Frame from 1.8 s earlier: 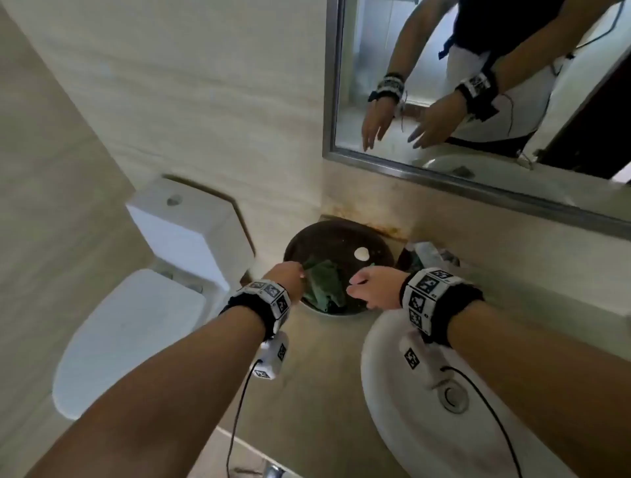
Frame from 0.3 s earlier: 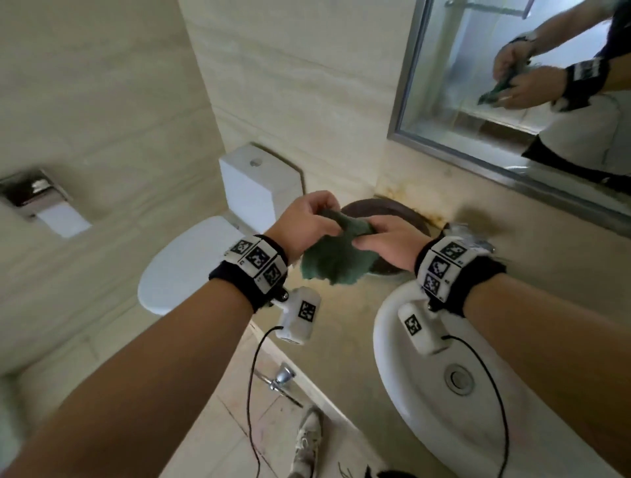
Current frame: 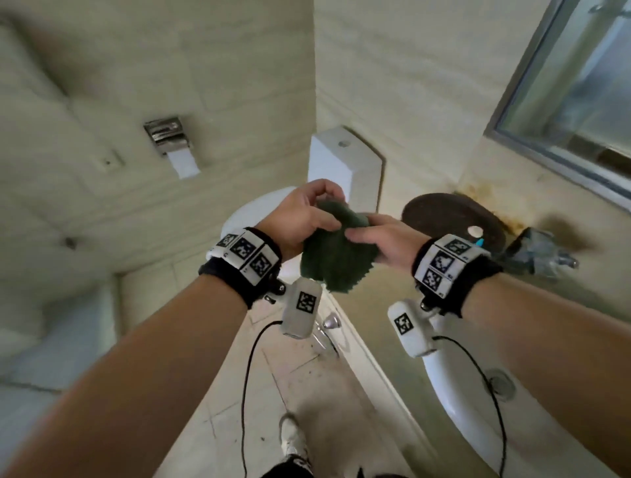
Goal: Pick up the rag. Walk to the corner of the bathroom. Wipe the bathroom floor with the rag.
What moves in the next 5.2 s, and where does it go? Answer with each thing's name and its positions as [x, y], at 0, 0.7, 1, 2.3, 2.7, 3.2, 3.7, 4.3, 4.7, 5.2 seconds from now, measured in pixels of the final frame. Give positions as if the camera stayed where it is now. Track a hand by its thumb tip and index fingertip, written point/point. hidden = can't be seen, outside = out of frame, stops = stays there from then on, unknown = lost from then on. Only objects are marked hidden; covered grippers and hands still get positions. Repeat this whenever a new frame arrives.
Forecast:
green rag: [337, 248] outside outside hidden hidden hidden hidden outside outside outside
left hand: [337, 233]/[343, 206] outside outside unknown
right hand: [337, 236]/[337, 225] outside outside unknown

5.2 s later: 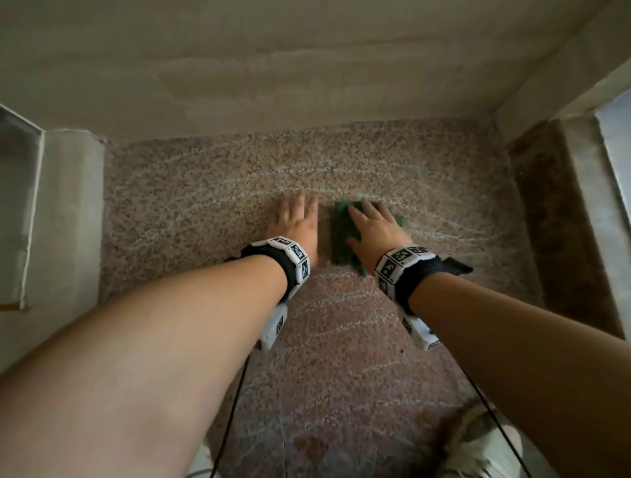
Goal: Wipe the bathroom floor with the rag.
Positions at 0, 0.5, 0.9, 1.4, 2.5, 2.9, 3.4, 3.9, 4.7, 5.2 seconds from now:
green rag: [361, 231] [345, 260] [400, 222] [371, 237] [356, 221] [346, 230] [340, 238] [342, 226] [378, 235] [479, 235]
left hand: [319, 257]/[311, 195] [314, 270]/[304, 208] [319, 273]/[304, 209] [318, 270]/[304, 208] [314, 270]/[303, 210] [312, 270]/[304, 210] [315, 266]/[303, 213] [311, 262]/[304, 211] [318, 272]/[304, 208] [339, 263]/[307, 209]
right hand: [349, 236]/[351, 201] [320, 288]/[319, 247] [375, 235]/[395, 204] [356, 254]/[360, 218] [331, 237]/[339, 201] [335, 231]/[333, 209] [326, 248]/[327, 214] [321, 234]/[329, 203] [356, 246]/[368, 213] [467, 241]/[491, 221]

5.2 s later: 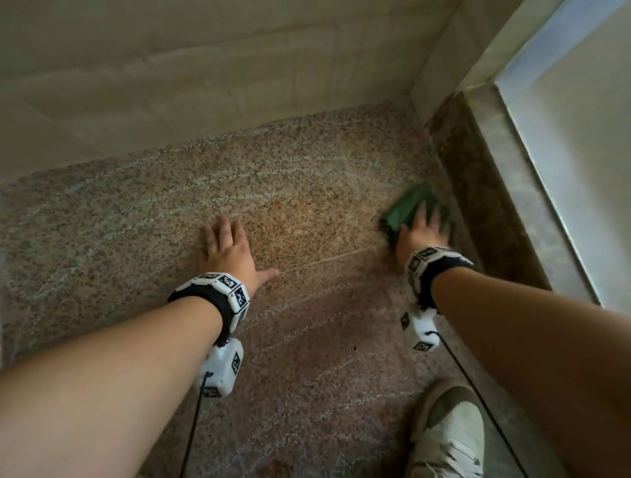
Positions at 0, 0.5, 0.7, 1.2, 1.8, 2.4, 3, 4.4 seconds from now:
green rag: [414, 216] [314, 238] [364, 214] [297, 242] [375, 207] [298, 230] [326, 228] [359, 213]
left hand: [279, 269]/[236, 219] [280, 270]/[237, 217] [283, 270]/[238, 218] [272, 275]/[239, 219] [266, 283]/[224, 222] [259, 285]/[220, 226] stops
right hand: [403, 224]/[424, 201] [298, 256]/[295, 219] [354, 230]/[356, 201] [282, 260]/[278, 223] [357, 217]/[373, 191] [296, 248]/[283, 215] [321, 251]/[315, 211] [338, 219]/[357, 191]

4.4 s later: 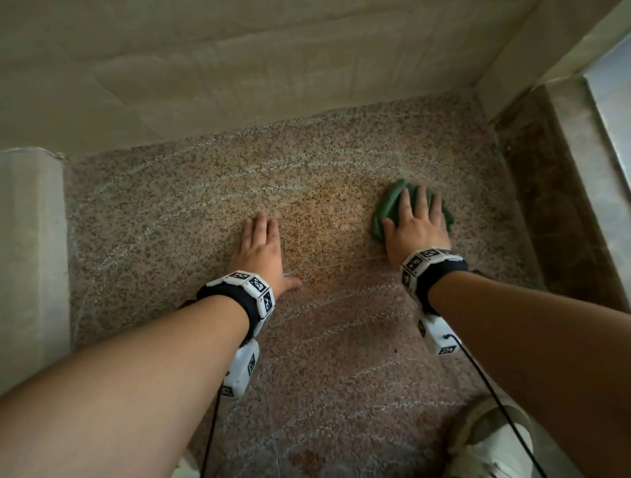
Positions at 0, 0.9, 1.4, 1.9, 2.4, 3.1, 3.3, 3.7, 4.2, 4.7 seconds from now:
green rag: [410, 212] [354, 223] [354, 224] [478, 203] [377, 207] [406, 164] [314, 202] [407, 203] [340, 168] [360, 206]
left hand: [303, 280]/[270, 216] [311, 277]/[293, 220] [314, 261]/[292, 204] [338, 254]/[312, 195] [337, 253]/[312, 195] [318, 263]/[285, 204] [311, 263]/[278, 210] [311, 265]/[277, 205] [312, 265]/[277, 206] [317, 254]/[277, 204]
right hand: [388, 217]/[409, 189] [340, 228]/[356, 197] [335, 236]/[349, 199] [467, 209]/[492, 188] [369, 220]/[375, 182] [389, 171]/[407, 142] [310, 221]/[307, 182] [395, 212]/[407, 178] [321, 184]/[335, 148] [348, 221]/[355, 182]

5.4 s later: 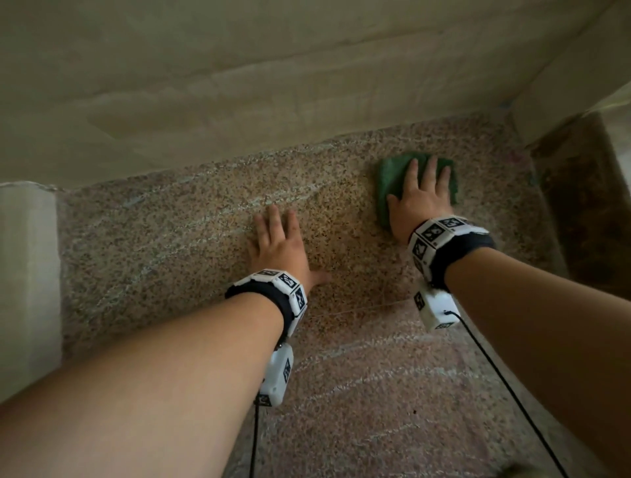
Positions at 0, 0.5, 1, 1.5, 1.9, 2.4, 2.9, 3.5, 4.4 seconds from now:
green rag: [415, 185] [313, 189] [442, 154] [316, 169] [336, 214] [305, 189] [301, 185] [312, 187] [410, 204]
left hand: [330, 275]/[287, 207] [332, 272]/[289, 211] [330, 273]/[287, 208] [333, 273]/[288, 206] [332, 274]/[287, 209] [332, 274]/[289, 214] [333, 273]/[289, 214] [332, 273]/[288, 213] [359, 273]/[330, 197]
right hand: [390, 194]/[417, 159] [310, 208]/[298, 169] [427, 161]/[451, 132] [305, 182]/[307, 145] [333, 240]/[317, 199] [299, 208]/[285, 173] [300, 201]/[285, 167] [308, 205]/[299, 165] [394, 218]/[405, 177]

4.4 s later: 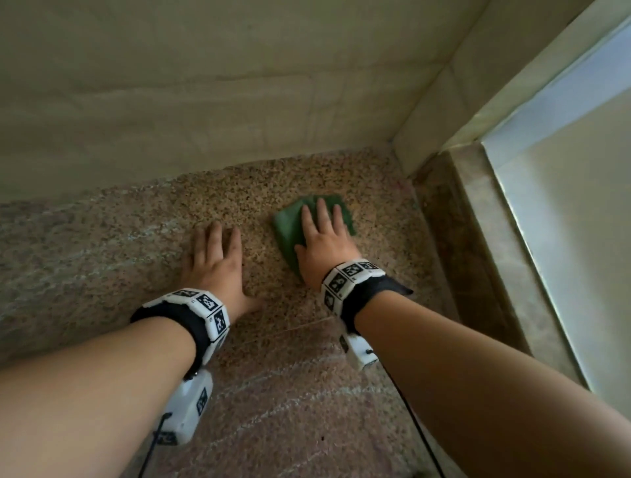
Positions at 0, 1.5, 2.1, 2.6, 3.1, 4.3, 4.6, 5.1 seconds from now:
green rag: [313, 229] [297, 190] [360, 173] [373, 169] [394, 224] [370, 282] [378, 255] [413, 278]
right hand: [297, 242]/[307, 203] [290, 203]/[292, 165] [354, 179]/[365, 145] [364, 173]/[384, 144] [380, 228]/[406, 205] [362, 291]/[368, 255] [373, 262]/[379, 229] [410, 284]/[421, 253]

